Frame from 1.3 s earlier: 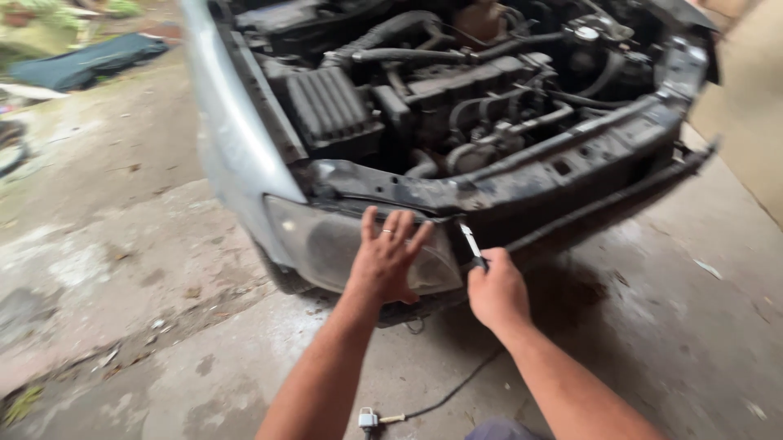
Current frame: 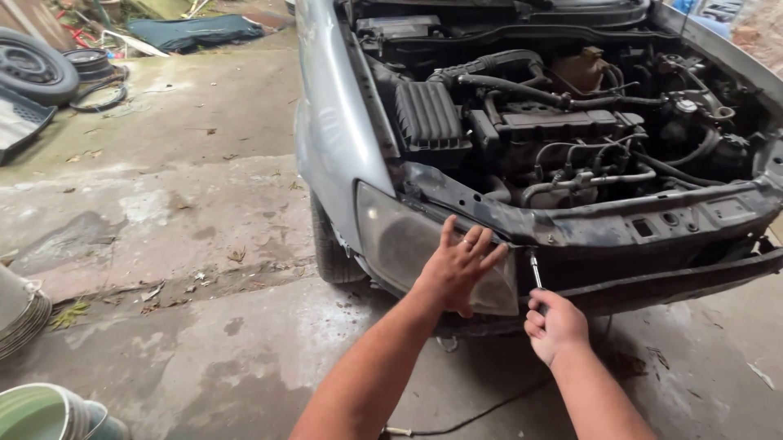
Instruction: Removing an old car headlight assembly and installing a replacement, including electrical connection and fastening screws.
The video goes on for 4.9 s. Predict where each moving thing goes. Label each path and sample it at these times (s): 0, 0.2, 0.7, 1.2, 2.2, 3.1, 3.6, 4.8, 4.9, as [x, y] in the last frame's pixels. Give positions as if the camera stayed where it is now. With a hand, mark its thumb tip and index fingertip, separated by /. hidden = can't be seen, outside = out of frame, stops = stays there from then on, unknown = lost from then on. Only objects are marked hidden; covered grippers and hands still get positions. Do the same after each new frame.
socket screwdriver with black handle: [540, 288] [542, 293] [531, 300] [534, 301] [535, 303] [534, 300] [529, 302] stops
left hand: [463, 311]/[501, 241] [459, 314]/[499, 246] [451, 318]/[492, 255] [453, 317]/[495, 255] [450, 317]/[491, 255] [451, 318]/[496, 257] [451, 319]/[495, 257] stops
right hand: [540, 295]/[540, 293] [540, 313]/[547, 297] [531, 315]/[533, 299] [530, 312]/[535, 304] [535, 313]/[547, 296] [533, 292]/[537, 303] [526, 301]/[528, 302] [520, 294]/[519, 296] [523, 290]/[519, 294]

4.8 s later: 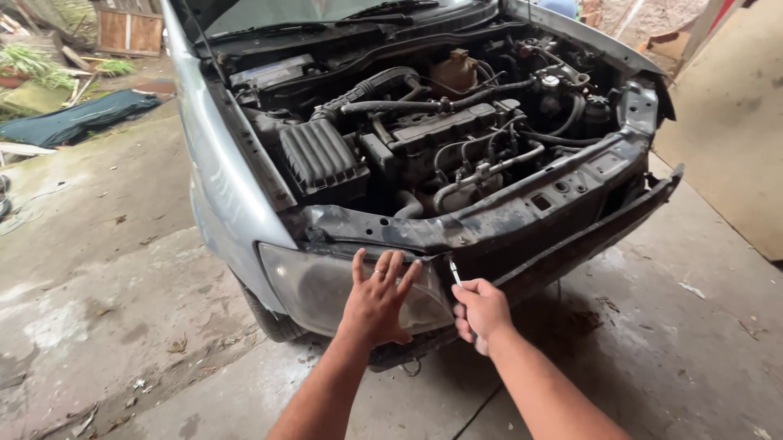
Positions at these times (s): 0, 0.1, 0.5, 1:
socket screwdriver with black handle: [461, 288] [463, 292] [484, 292] [513, 199]
right hand: [457, 288]/[459, 289] [458, 284]/[457, 288] [486, 295]/[478, 297] [512, 205]/[513, 185]

